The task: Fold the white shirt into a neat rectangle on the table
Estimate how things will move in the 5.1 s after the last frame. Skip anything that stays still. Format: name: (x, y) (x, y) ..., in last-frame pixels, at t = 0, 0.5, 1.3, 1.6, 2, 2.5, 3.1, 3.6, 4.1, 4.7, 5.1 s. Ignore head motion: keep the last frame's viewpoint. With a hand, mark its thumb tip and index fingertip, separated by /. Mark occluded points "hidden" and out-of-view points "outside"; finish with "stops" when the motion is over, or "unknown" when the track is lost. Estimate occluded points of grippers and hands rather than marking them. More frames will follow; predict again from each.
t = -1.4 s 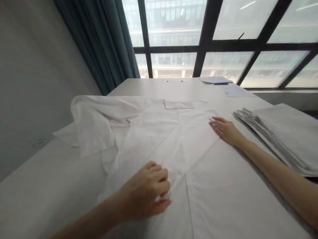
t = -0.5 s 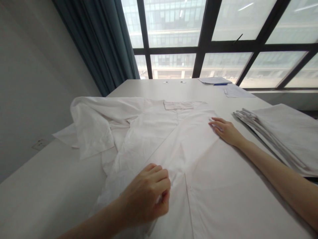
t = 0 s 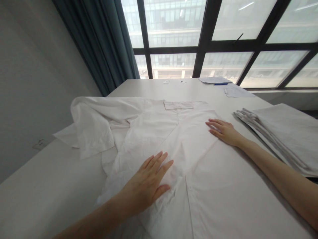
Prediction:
left hand: (168, 183)/(174, 165) (149, 158)/(155, 152) (163, 179)/(176, 166) (166, 183)/(177, 168) (164, 183)/(175, 166) (164, 183)/(176, 164) (165, 186)/(179, 172) (166, 187)/(179, 173) stops
right hand: (210, 130)/(206, 124) (211, 129)/(207, 124) (206, 135)/(198, 134) (187, 148)/(176, 145) (184, 156)/(171, 153) (178, 142)/(171, 136) (182, 125)/(181, 117) (179, 135)/(174, 128) (200, 116)/(199, 112) (192, 117)/(191, 113) (199, 115)/(199, 109)

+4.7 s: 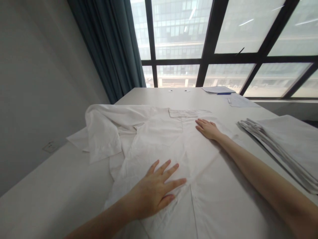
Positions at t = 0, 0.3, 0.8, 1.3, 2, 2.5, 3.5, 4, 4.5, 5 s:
white shirt: (187, 176) (186, 176) (188, 175) (186, 177) (193, 180) (190, 176) (187, 176) stops
left hand: (172, 195)/(185, 182) (173, 196)/(186, 181) (117, 134)/(113, 126) (95, 135)/(96, 131) (154, 136)/(162, 132) (171, 140)/(180, 136) (142, 131)/(146, 125) (146, 135)/(148, 127) (141, 132)/(144, 129) (140, 132)/(144, 129)
right hand: (197, 126)/(195, 122) (203, 123)/(204, 118) (213, 144)/(207, 138) (214, 143)/(208, 138) (210, 146)/(204, 140) (201, 163)/(190, 155) (219, 139)/(208, 142) (231, 154)/(219, 150) (236, 161)/(232, 161) unknown

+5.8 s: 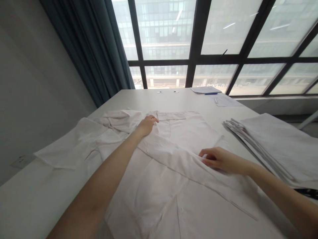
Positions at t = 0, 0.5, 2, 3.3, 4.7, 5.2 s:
left hand: (151, 124)/(158, 123) (147, 113)/(149, 112) (149, 126)/(151, 122) (152, 157)/(163, 153) (134, 140)/(135, 133) (130, 138)/(129, 135)
right hand: (200, 161)/(202, 166) (209, 162)/(200, 156) (234, 183)/(235, 181) (221, 190)/(225, 197) (214, 194)/(204, 175) (221, 179)/(213, 168)

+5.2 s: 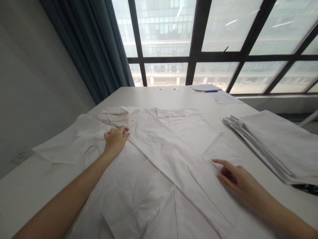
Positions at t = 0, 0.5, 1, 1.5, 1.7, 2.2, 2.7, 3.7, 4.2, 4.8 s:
left hand: (128, 133)/(128, 130) (128, 132)/(127, 129) (128, 133)/(128, 129) (134, 125)/(135, 121) (132, 124)/(133, 121) (147, 123)/(147, 119) (127, 135)/(135, 127) (122, 133)/(128, 129) (141, 133)/(145, 129) (158, 142)/(160, 133)
right hand: (219, 174)/(212, 163) (218, 175)/(214, 170) (218, 177)/(214, 171) (220, 175)/(214, 169) (219, 175)/(213, 169) (219, 174)/(214, 169) (215, 201)/(214, 202) unknown

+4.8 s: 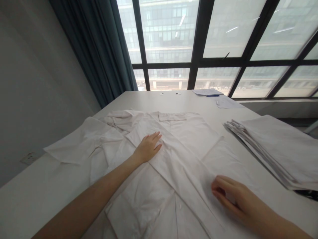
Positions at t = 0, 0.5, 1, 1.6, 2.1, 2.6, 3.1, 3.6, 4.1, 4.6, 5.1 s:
left hand: (160, 145)/(162, 136) (158, 144)/(158, 135) (150, 137)/(147, 129) (156, 135)/(156, 127) (156, 126)/(153, 120) (162, 140)/(162, 132) (181, 169)/(183, 165) (184, 169)/(181, 163) (188, 173)/(187, 170) (187, 170)/(186, 173) (175, 161)/(180, 166)
right hand: (214, 193)/(216, 202) (182, 146)/(177, 142) unknown

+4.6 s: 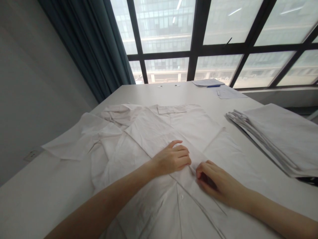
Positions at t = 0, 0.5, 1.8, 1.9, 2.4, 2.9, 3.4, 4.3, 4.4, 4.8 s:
left hand: (188, 162)/(188, 165) (175, 153)/(180, 158) (172, 152)/(181, 155) (172, 150)/(181, 153) (177, 152)/(179, 151) (176, 149)/(175, 151) (167, 143)/(176, 138) (177, 162)/(183, 147) (174, 162)/(179, 146) (169, 166)/(173, 148)
right hand: (202, 180)/(200, 182) (197, 175)/(186, 169) (200, 183)/(183, 174) (200, 184)/(182, 174) (200, 185)/(183, 176) (199, 182)/(183, 170) (200, 182)/(183, 173) (196, 188)/(181, 170) (196, 189)/(181, 171) (197, 202)/(189, 187)

